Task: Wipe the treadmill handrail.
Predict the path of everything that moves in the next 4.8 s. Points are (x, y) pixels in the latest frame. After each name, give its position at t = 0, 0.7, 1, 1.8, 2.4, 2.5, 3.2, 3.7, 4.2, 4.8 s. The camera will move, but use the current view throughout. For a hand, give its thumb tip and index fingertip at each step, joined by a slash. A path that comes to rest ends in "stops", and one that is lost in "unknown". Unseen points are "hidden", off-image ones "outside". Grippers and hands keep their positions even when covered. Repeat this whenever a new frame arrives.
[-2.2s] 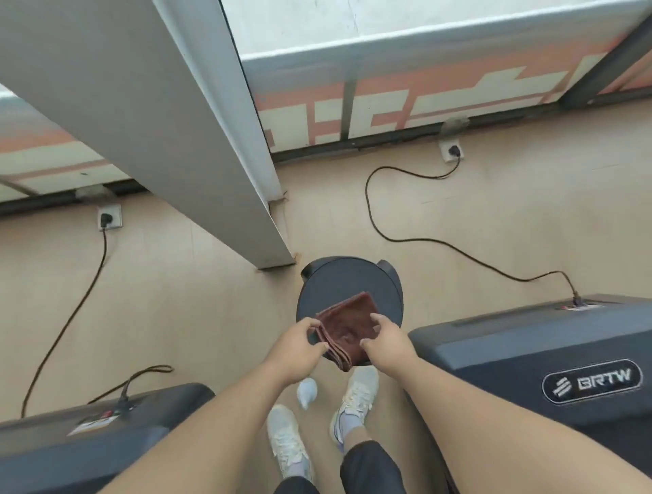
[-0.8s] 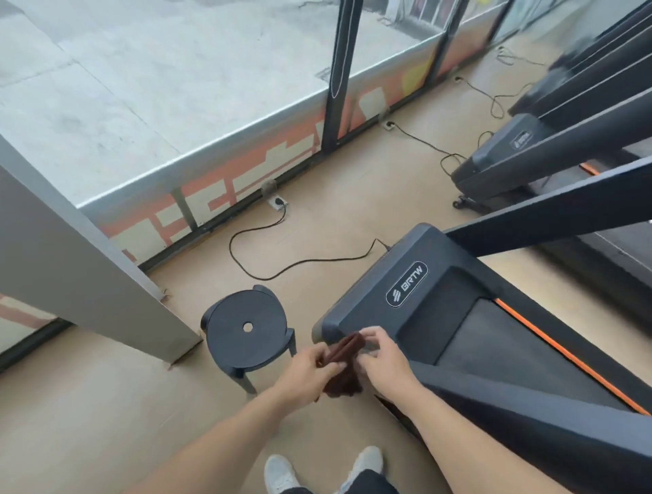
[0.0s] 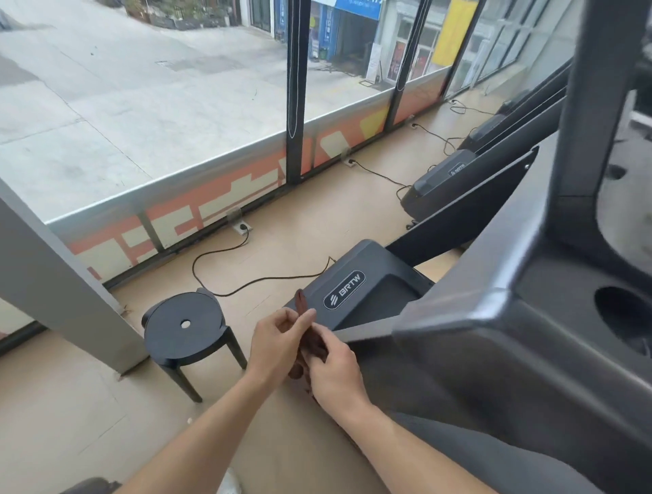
brown towel: (308, 341) (607, 344) (565, 357) outside outside outside outside (551, 338) outside (554, 370)
left hand: (312, 309)/(302, 335) (562, 320)/(569, 276) (560, 284)/(552, 252) outside/(634, 309) (562, 246)/(538, 243) (559, 248)/(534, 247) (531, 226)/(517, 206) (528, 259)/(526, 219) outside/(626, 262) (523, 261)/(525, 214)
right hand: (308, 348)/(299, 324) outside (564, 278)/(554, 240) outside/(606, 321) (645, 348)/(605, 331) outside/(634, 357) outside/(636, 327) (546, 253)/(531, 223) outside/(638, 308) (582, 316)/(556, 277)

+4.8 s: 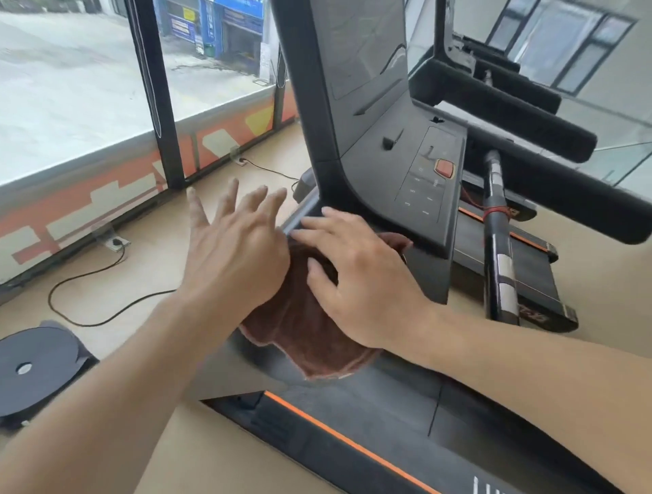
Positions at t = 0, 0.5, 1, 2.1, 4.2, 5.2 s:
brown towel: (309, 311) (388, 317) (572, 470) (520, 355) (634, 479) (640, 465)
left hand: (276, 221)/(280, 180) (391, 303)/(364, 259) (581, 479)/(526, 418) (523, 349)/(471, 293) outside/(548, 450) outside/(598, 395)
right hand: (311, 258)/(300, 230) (374, 281)/(382, 270) (568, 459)/(498, 359) (490, 332)/(489, 324) outside/(631, 463) (646, 440)/(615, 470)

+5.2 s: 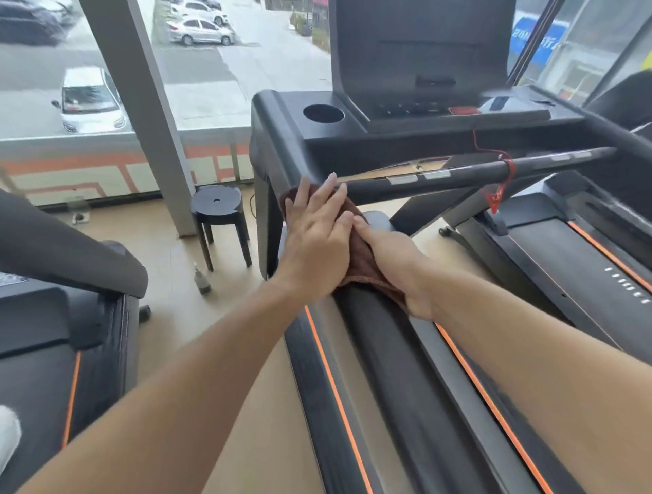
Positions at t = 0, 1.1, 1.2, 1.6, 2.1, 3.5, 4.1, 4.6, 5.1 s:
brown towel: (351, 250) outside outside outside hidden outside outside outside outside
left hand: (346, 211)/(347, 184) outside outside outside unknown
right hand: (352, 216)/(336, 246) outside outside outside unknown

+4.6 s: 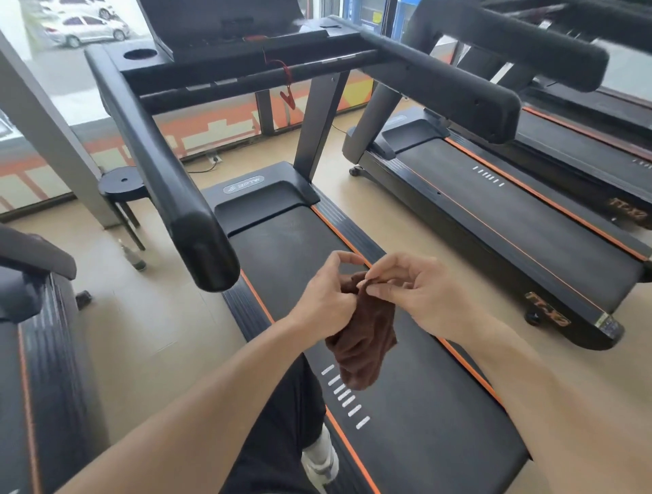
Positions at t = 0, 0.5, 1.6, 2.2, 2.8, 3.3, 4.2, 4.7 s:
brown towel: (364, 331) (349, 249) (260, 58) (200, 104) (155, 107) (185, 113) (247, 89) (167, 89)
left hand: (359, 296)/(363, 265) (339, 230)/(325, 199) (222, 69)/(232, 74) (119, 65)/(88, 67) (118, 76)/(86, 72) (160, 84)/(152, 75) (226, 89)/(208, 71) (146, 92)/(116, 69)
right hand: (370, 291)/(367, 283) (349, 210)/(347, 208) (280, 32)/(282, 37) (197, 105)/(190, 97) (152, 111)/(154, 100) (184, 111)/(177, 112) (242, 90)/(235, 87) (145, 82)/(150, 86)

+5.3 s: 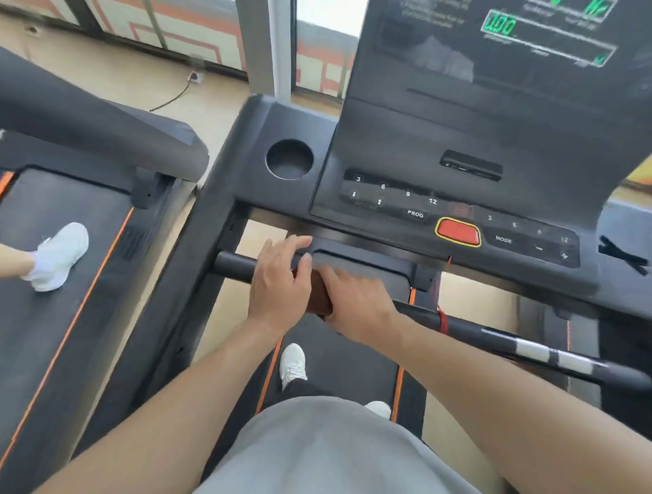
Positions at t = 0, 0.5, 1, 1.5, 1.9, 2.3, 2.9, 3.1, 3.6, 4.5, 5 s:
brown towel: (320, 293) (384, 314) (250, 275) (386, 314) (410, 321) (503, 360) (488, 344) (464, 353) (480, 366) (494, 343) (446, 332)
left hand: (304, 256)/(310, 241) (345, 251)/(350, 254) (212, 244)/(223, 221) (339, 253)/(346, 250) (413, 279)/(386, 302) (492, 309)/(510, 307) (464, 324)/(446, 312) (449, 313)/(437, 312) (448, 309)/(431, 312) (438, 302)/(427, 322) (445, 298)/(424, 310)
right hand: (327, 307)/(323, 278) (382, 324)/(383, 281) (235, 272)/(237, 248) (386, 332)/(372, 284) (406, 345)/(398, 300) (499, 389)/(497, 365) (490, 385)/(495, 326) (460, 353)/(473, 326) (462, 363)/(457, 349) (500, 364)/(504, 337) (449, 347)/(455, 320)

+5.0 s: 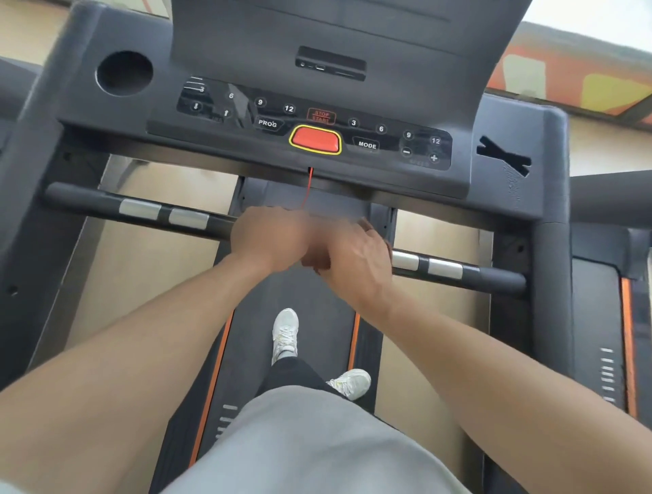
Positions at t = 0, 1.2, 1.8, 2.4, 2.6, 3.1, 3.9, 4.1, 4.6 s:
brown towel: (320, 253) (351, 269) (333, 259) (472, 295) (467, 308) (180, 212) (112, 93) (108, 94) (97, 92)
left hand: (306, 213)/(293, 231) (299, 219)/(287, 236) (292, 200)/(284, 169) (346, 256)/(327, 220) (428, 351)/(407, 279) (160, 203)/(143, 215) (77, 40)/(73, 18) (90, 52)/(58, 4) (74, 40)/(62, 12)
right hand: (325, 268)/(328, 239) (345, 271)/(358, 248) (344, 271)/(343, 239) (460, 294)/(476, 269) (460, 298)/(456, 299) (161, 175)/(180, 156) (105, 88)/(120, 100) (101, 85)/(125, 100) (102, 82)/(111, 95)

